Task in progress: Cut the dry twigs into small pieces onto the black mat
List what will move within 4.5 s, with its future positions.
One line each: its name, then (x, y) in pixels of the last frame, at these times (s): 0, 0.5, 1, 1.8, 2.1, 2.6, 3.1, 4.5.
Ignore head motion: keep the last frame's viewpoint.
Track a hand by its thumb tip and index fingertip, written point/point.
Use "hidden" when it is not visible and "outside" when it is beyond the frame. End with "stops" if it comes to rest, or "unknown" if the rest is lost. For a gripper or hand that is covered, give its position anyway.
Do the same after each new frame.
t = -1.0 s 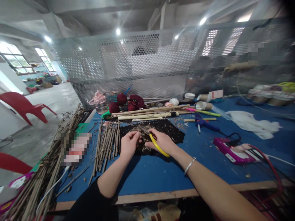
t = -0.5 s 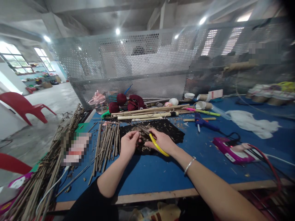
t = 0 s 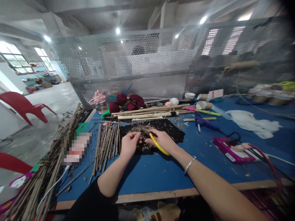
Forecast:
yellow-handled scissors: (153, 138) (152, 138) (151, 139) (151, 140) (151, 139) (149, 139) (149, 139) (156, 131)
left hand: (141, 133)/(141, 134) (141, 133)/(141, 133) (141, 133)/(141, 133) (138, 133)/(140, 132) (139, 133)/(140, 133) (138, 133)/(134, 128) (138, 133)/(132, 129) (112, 144)/(112, 142)
right hand: (146, 140)/(148, 134) (146, 142)/(147, 135) (145, 143)/(147, 135) (146, 145)/(147, 133) (146, 143)/(146, 134) (143, 147)/(145, 132) (143, 145)/(145, 132) (151, 132)/(153, 126)

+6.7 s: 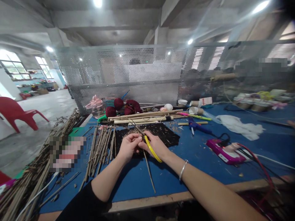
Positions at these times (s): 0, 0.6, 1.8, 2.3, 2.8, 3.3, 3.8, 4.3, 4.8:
long dry twig: (147, 163) (147, 163) (146, 161) (145, 160) (145, 159) (144, 158) stops

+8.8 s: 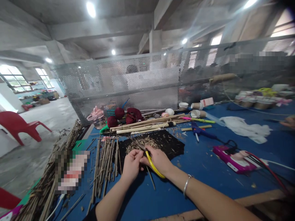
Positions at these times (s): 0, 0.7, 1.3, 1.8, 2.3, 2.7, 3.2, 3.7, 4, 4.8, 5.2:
long dry twig: (148, 170) (146, 171) (143, 164) (145, 168) (148, 170) (148, 169) (145, 168) (145, 168) (145, 169) (143, 167) (146, 167)
right hand: (141, 159)/(145, 152) (140, 161)/(144, 149) (142, 157)/(146, 150) (141, 161)/(144, 147) (141, 161)/(144, 145) (141, 159)/(144, 147) (142, 157)/(146, 149) (141, 161)/(144, 148) (141, 160)/(144, 150) (142, 161)/(144, 146) (142, 161)/(144, 143)

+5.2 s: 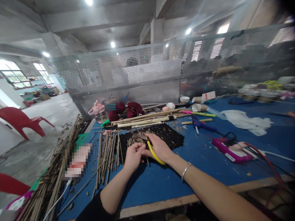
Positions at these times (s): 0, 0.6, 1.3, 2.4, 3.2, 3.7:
yellow-handled scissors: (149, 145) (149, 147) (169, 128) (168, 131) (167, 131) (165, 130)
long dry twig: (147, 158) (148, 157) (139, 149) (131, 139) (125, 149) (134, 129)
left hand: (146, 145)/(145, 147) (147, 145)/(144, 148) (140, 141)/(141, 144) (131, 139)/(135, 143) (128, 131)/(130, 134) (135, 133)/(134, 132)
right hand: (143, 152)/(145, 136) (142, 150)/(145, 141) (160, 128)/(167, 126) (162, 131)/(168, 133) stops

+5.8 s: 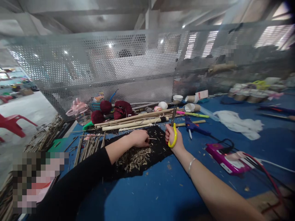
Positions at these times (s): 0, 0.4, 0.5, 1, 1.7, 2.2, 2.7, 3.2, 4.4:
yellow-handled scissors: (174, 127) (167, 129) (164, 129) (163, 129) (163, 129) (154, 140) (144, 152) (142, 158) (142, 159)
long dry twig: (148, 139) (146, 141) (143, 156) (147, 157) (144, 145) (133, 133) (126, 166) (135, 172) (134, 171)
left hand: (148, 145)/(147, 144) (146, 143)/(143, 144) (146, 158)/(144, 151) (150, 162)/(145, 151) (147, 147)/(143, 143) (136, 135)/(134, 136) (127, 148)/(129, 150) (131, 155)/(132, 154) (131, 154)/(132, 156)

